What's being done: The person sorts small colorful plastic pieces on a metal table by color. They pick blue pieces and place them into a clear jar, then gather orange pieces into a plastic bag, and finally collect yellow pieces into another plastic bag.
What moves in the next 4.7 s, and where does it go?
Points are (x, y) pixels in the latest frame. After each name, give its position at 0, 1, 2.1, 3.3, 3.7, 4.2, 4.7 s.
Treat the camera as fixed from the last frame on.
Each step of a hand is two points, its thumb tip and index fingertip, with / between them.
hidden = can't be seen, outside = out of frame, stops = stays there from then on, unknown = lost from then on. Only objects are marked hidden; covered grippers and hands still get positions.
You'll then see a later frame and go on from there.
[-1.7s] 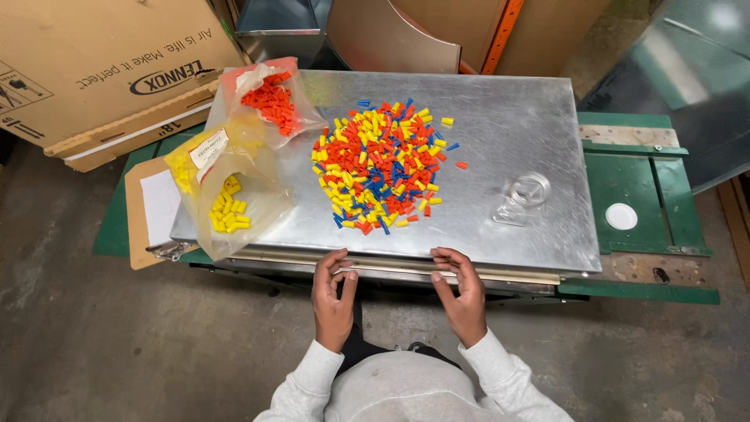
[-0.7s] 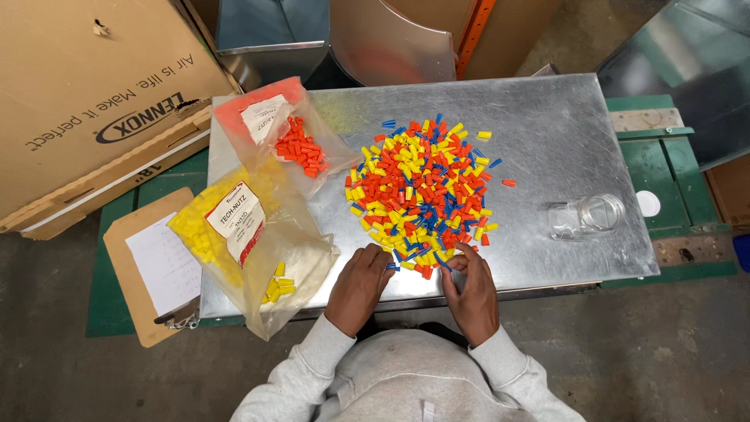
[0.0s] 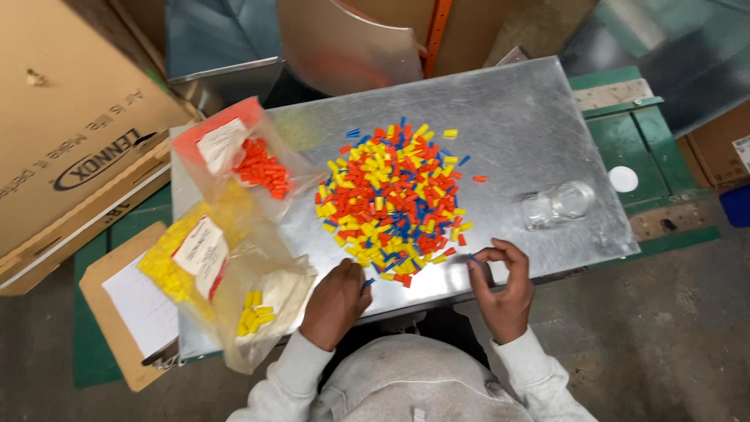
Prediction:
blue wire nut: (368, 282) (567, 194) (560, 198) hidden hidden hidden hidden
left hand: (370, 288)/(358, 281) (577, 196)/(566, 189) (436, 233)/(426, 222) (584, 198)/(584, 185) (459, 226)/(458, 208) (425, 216)/(425, 208) (500, 257)/(501, 245)
right hand: (473, 262)/(495, 241) (622, 209)/(649, 187) (451, 225)/(448, 207) (591, 224)/(610, 209) (530, 248)/(533, 239) (493, 253)/(491, 240) (495, 257)/(495, 247)

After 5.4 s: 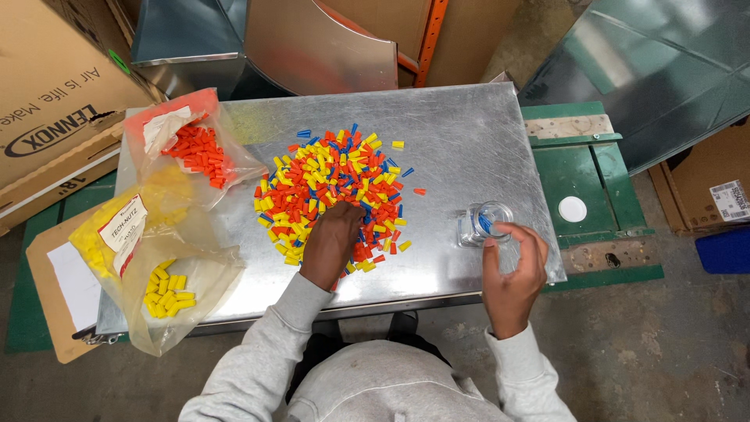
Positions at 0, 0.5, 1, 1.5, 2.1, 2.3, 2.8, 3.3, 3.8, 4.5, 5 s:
blue wire nut: hidden (364, 208) (371, 216) (482, 217) hidden hidden hidden hidden hidden hidden hidden
blue wire nut: hidden hidden hidden hidden hidden hidden (394, 231) (468, 227) (508, 214) hidden hidden
left hand: (356, 223)/(364, 212) (354, 210)/(355, 201) (374, 222)/(373, 216) (369, 224)/(371, 212) (371, 227)/(379, 215) (372, 224)/(381, 214) (395, 241)/(399, 231) (473, 240)/(478, 225) (444, 212)/(449, 190) (339, 199)/(342, 191) (341, 187)/(343, 178)
right hand: (493, 241)/(497, 230) (434, 257)/(431, 249) (375, 229)/(374, 218) (483, 225)/(491, 220) (492, 237)/(489, 234) (459, 258)/(453, 252) (423, 257)/(422, 235) (477, 237)/(480, 230) (515, 222)/(516, 213) (472, 268)/(467, 258) (447, 274)/(441, 268)

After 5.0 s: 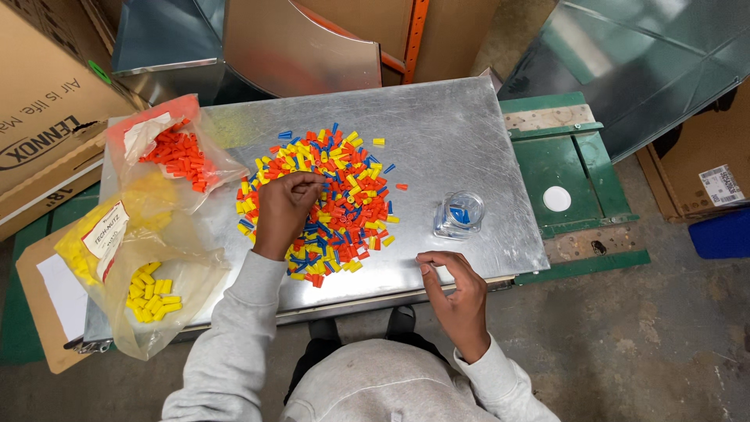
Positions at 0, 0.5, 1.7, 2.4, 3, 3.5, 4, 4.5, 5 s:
blue wire nut: (328, 179) (419, 256) hidden hidden hidden hidden hidden hidden hidden
blue wire nut: hidden hidden (388, 249) (472, 209) hidden hidden hidden hidden hidden
blue wire nut: hidden hidden hidden hidden hidden (343, 202) (457, 206) hidden hidden
left hand: (321, 186)/(323, 177) (415, 261)/(418, 250) (386, 254)/(383, 242) (311, 235)/(317, 221) (315, 234)/(323, 221) (338, 212)/(345, 194) (457, 203)/(465, 180) (344, 229)/(344, 209) (334, 234)/(334, 217)
right hand: (425, 266)/(420, 260) (427, 264)/(424, 250) (390, 259)/(388, 241) (477, 215)/(477, 210) (476, 230)/(484, 220) (487, 240)/(489, 231) (493, 240)/(497, 228) (432, 248)/(429, 239) (346, 245)/(342, 234)

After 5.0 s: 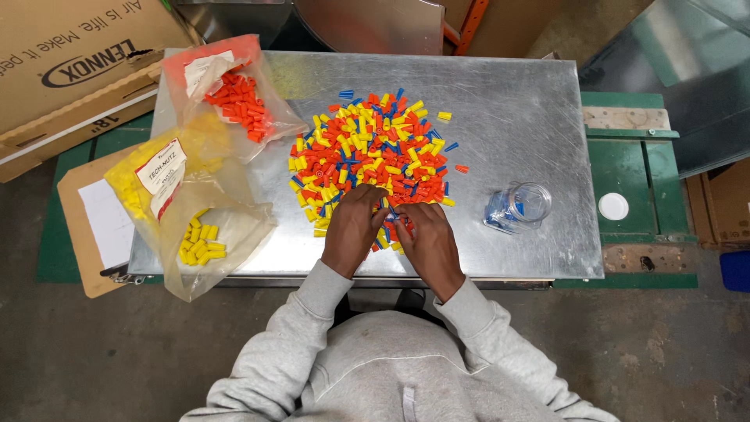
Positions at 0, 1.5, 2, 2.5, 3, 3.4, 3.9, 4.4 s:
handful of blue wire nuts: hidden hidden hidden (425, 217) (446, 226) (434, 236) (433, 235) (422, 239)
left hand: (386, 208)/(387, 191) (375, 196)/(378, 186) (380, 191)/(382, 179) (426, 202)/(430, 190) (384, 211)/(384, 194) (385, 200)/(391, 190) (387, 191)/(389, 174) (359, 178)/(362, 159)
right hand: (398, 222)/(396, 210) (407, 214)/(399, 205) (414, 197)/(414, 185) (435, 192)/(426, 186) (480, 206)/(445, 201) (462, 215)/(433, 213) (455, 222)/(432, 210) (445, 225)/(424, 220)

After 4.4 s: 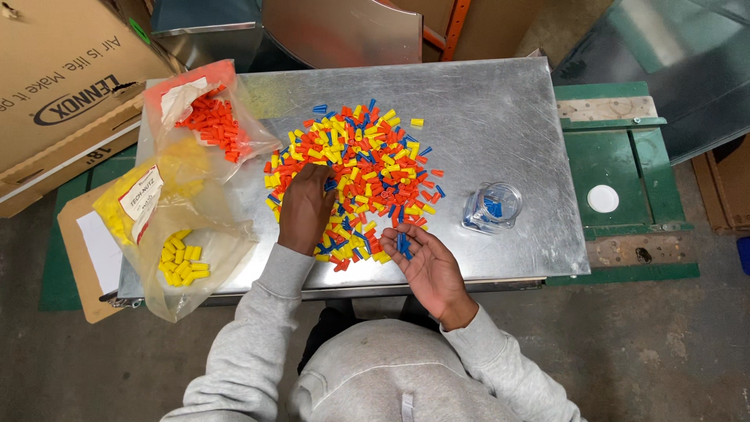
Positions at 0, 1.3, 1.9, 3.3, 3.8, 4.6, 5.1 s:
handful of blue wire nuts: (403, 245) (417, 220) (538, 183) (472, 212) hidden hidden hidden
left hand: (332, 190)/(334, 171) (398, 224)/(407, 204) (478, 173)/(496, 156) (328, 258)/(324, 246) (329, 241)/(330, 229) (316, 233)/(330, 219) (328, 230)/(336, 218)
right hand: (419, 230)/(399, 226) (442, 212)/(419, 199) (584, 176)/(544, 160) (375, 280)/(365, 279) (336, 278)/(330, 267) (335, 254)/(331, 243) (339, 251)/(334, 241)

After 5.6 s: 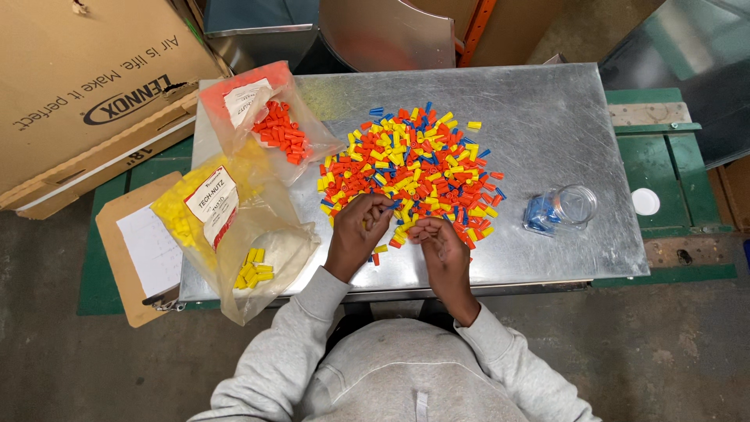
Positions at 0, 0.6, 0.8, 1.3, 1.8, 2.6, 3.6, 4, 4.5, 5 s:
handful of blue wire nuts: hidden (420, 249) (417, 250) (416, 248) (412, 238) (415, 251) (423, 247) (469, 244) (620, 188) (566, 212)
left hand: (389, 214)/(391, 203) (396, 211)/(400, 198) (392, 214)/(399, 202) (387, 209)/(390, 196) (401, 224)/(405, 207) (379, 228)/(391, 211) (420, 243)/(430, 233) (405, 248)/(416, 248) (374, 249)/(384, 247) (360, 245)/(364, 236)
right hand: (422, 236)/(418, 223) (435, 235)/(417, 232) (431, 235)/(414, 235) (431, 233)/(415, 234) (432, 222)/(409, 217) (437, 234)/(412, 229) (444, 228)/(425, 219) (500, 229)/(476, 221) (671, 178)/(630, 169) (671, 171)/(623, 169)

